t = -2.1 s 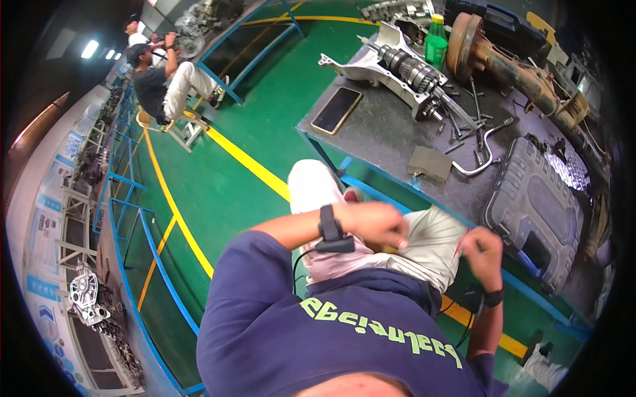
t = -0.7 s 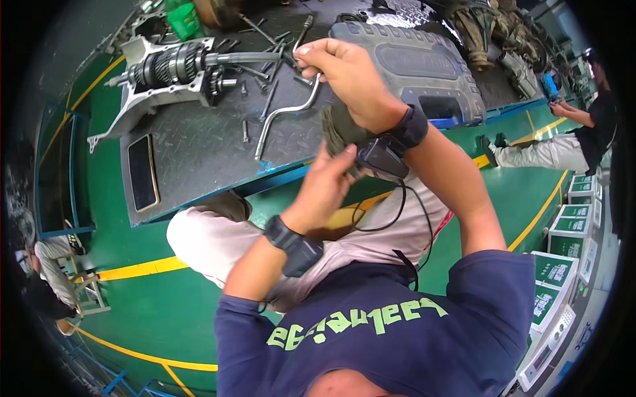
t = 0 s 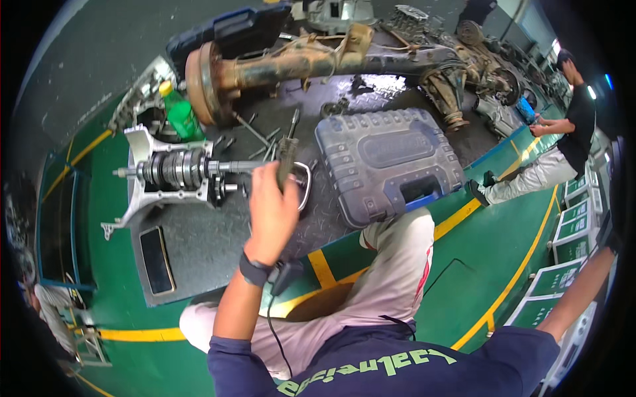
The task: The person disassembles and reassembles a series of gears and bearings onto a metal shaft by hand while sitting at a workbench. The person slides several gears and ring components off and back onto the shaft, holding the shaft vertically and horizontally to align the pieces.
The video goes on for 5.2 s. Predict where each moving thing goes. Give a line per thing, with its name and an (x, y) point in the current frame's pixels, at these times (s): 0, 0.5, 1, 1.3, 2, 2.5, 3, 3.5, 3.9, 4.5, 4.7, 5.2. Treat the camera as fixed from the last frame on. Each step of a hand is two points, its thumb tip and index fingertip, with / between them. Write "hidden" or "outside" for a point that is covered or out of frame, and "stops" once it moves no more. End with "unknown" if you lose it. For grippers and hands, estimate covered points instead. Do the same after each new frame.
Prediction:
olive green cloth: (286, 159) (299, 117) stops
bent chrome speed wrench: (307, 184) (307, 184) (309, 195) (311, 163) (327, 153) stops
long splined main shaft with gears: (191, 169) (191, 169) (191, 169) (191, 169) (191, 169) (191, 169) (198, 158) (196, 160) (271, 224) (296, 221) stops
short input shaft with gear and bearing: (137, 172) (137, 172) (137, 172) (137, 172) (137, 172) (137, 172) (141, 161) (132, 166) (202, 240) (237, 239) (238, 236) (244, 231)
steel synchronizer sleeve ring: (158, 170) (158, 170) (158, 170) (158, 170) (158, 170) (158, 170) (163, 161) (152, 163) (228, 234) (260, 232) (259, 229) (265, 226)
left hand: (289, 178)/(279, 163) (270, 191)/(261, 176) (283, 228)/(277, 213) (293, 192)/(286, 180) (326, 211)/(322, 181) (130, 166)/(114, 156) (157, 177)/(137, 155) (138, 194)/(114, 173) (208, 257)/(186, 240) (250, 254)/(230, 246) (251, 254)/(229, 243) (269, 258)/(253, 214)

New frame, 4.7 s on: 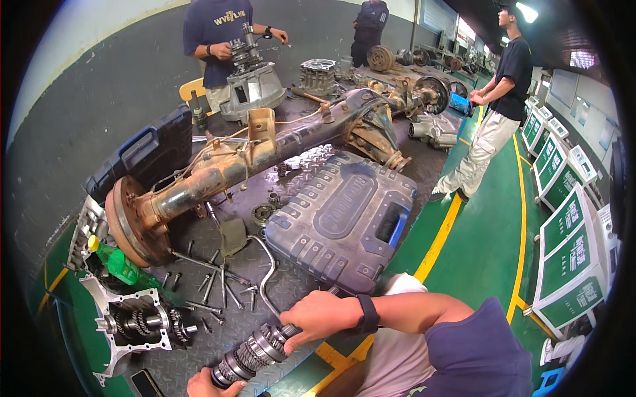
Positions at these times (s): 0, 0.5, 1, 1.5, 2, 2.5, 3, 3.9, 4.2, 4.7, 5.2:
left hand: (241, 383)/(216, 377) (258, 384)/(225, 350) (256, 379)/(222, 349) (264, 373)/(228, 343) (264, 373)/(236, 345) (265, 371)/(236, 347) (269, 373)/(232, 339) (266, 379)/(233, 344) (267, 379)/(232, 346) (265, 376)/(232, 346) (266, 374)/(232, 350)
right hand: (289, 353)/(295, 324) (294, 352)/(288, 326) (292, 341)/(279, 321) (300, 348)/(270, 321) (297, 360)/(256, 324) (288, 362)/(259, 327) stops

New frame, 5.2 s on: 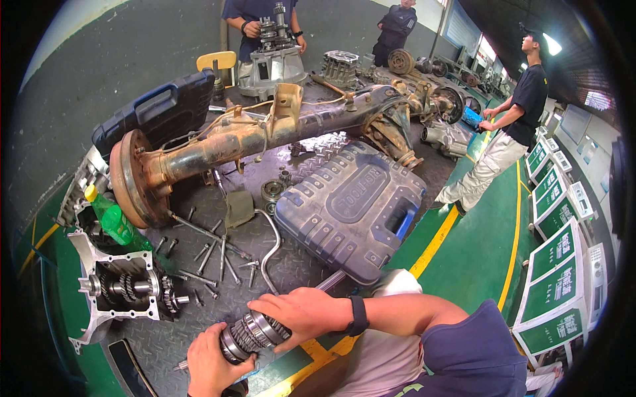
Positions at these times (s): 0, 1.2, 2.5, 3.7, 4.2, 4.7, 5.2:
short input shaft with gear and bearing: (213, 351) (214, 354) (213, 352) (212, 352) (209, 350) (206, 359) (189, 375)
small toothed steel gear: hidden hidden hidden hidden hidden (259, 338) (223, 350)
steel synchronizer sleeve ring: (234, 344) (236, 348) (233, 347) (228, 342) (233, 341) (242, 348) (211, 360)
left hand: (254, 357)/(222, 328) (250, 358)/(229, 332) (247, 358)/(225, 330) (246, 353)/(214, 319) (252, 345)/(225, 308) (252, 354)/(235, 325) (227, 362)/(203, 339)
right hand: (281, 347)/(255, 303) (281, 347)/(255, 305) (281, 348)/(255, 304) (281, 347)/(255, 303) (284, 342)/(256, 296) (279, 344)/(241, 322) (274, 337)/(241, 314)

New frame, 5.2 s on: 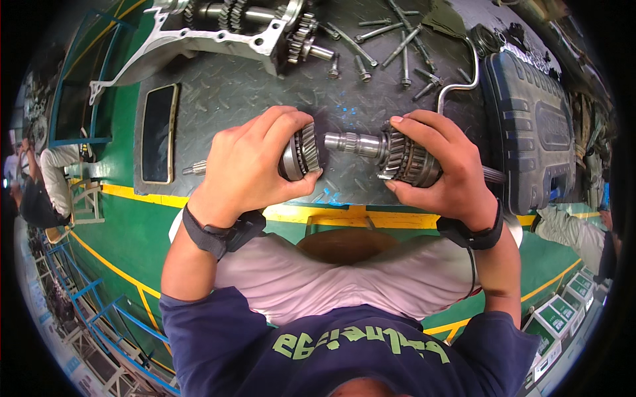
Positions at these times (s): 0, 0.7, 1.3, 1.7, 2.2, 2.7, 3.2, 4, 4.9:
long splined main shaft with gears: (409, 159) (402, 156) (394, 155) (394, 156) (395, 155) (396, 157) (398, 156) (401, 158) (404, 161)
short input shaft with gear and bearing: (243, 162) (207, 121) (229, 120) (244, 126) (237, 135) (183, 127) (196, 102) (214, 105) (205, 98)
small toothed steel gear: (310, 149) (279, 122) (283, 124) (287, 116) (289, 114) (288, 116) (288, 116) (298, 118) (333, 114)
steel synchronizer sleeve ring: (293, 155) (274, 124) (281, 123) (283, 112) (283, 116) (240, 114) (247, 110) hidden hidden
left hand: (310, 169)/(307, 120) (263, 145)/(261, 106) (270, 147)/(267, 103) (283, 138)/(276, 95) (280, 140)/(276, 96) (232, 141)/(219, 104) (236, 143)/(235, 95) (274, 138)/(289, 87) (273, 124)/(296, 85)

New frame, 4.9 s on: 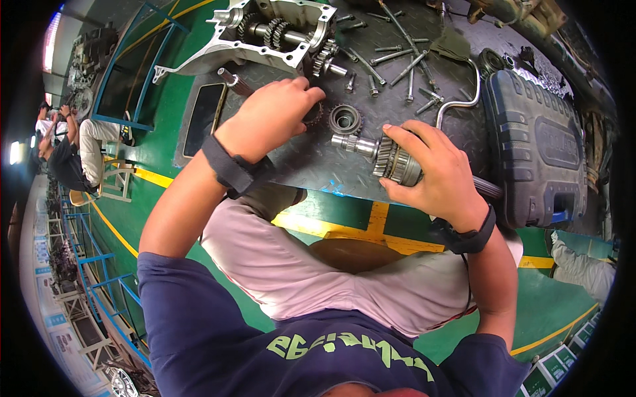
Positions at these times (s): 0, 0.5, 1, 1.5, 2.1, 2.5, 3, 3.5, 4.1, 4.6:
short input shaft with gear and bearing: (243, 90) (243, 90) (243, 90) (243, 90) (250, 97) (239, 88) (226, 86) (231, 88) stops
small toothed steel gear: (345, 120) (345, 120) (355, 96) (371, 119) stops
steel synchronizer sleeve ring: hidden hidden hidden hidden (272, 115) (272, 115) (272, 115) (272, 115) (269, 109) (241, 136)
left hand: (297, 126)/(319, 97) (325, 134)/(352, 100) (334, 114)/(368, 79) (332, 114)/(353, 78) (274, 113)/(262, 88) (261, 99)/(248, 74) (250, 94)/(233, 80) (274, 134)/(260, 92) (276, 128)/(273, 83) (253, 151)/(246, 115)

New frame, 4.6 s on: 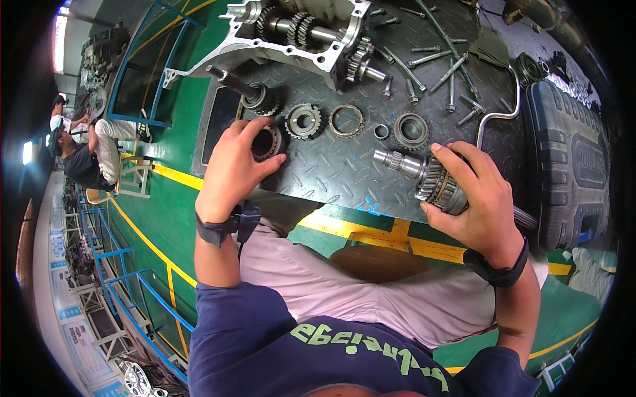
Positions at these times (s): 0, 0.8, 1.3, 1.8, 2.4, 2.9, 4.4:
long splined main shaft with gears: (443, 184) (434, 181) (437, 181) (442, 181) (441, 182) (441, 183) (398, 187)
steel synchronizer sleeve ring: (264, 142) (281, 133) stops
brass synchronizer ring: (264, 140) (280, 132) (280, 129) (236, 141) (248, 157) (252, 161) (252, 161)
left hand: (278, 159)/(269, 119) (295, 146)/(274, 115) (295, 145)/(270, 118) (249, 153)/(231, 126) (264, 168)/(245, 142) (405, 192)/(424, 147) (401, 220)/(409, 140)
right hand: (434, 202)/(436, 150) (421, 202)/(433, 151) (424, 204)/(431, 149) (438, 200)/(439, 150) (436, 199)/(436, 145) (431, 203)/(439, 148) (432, 224)/(433, 171)

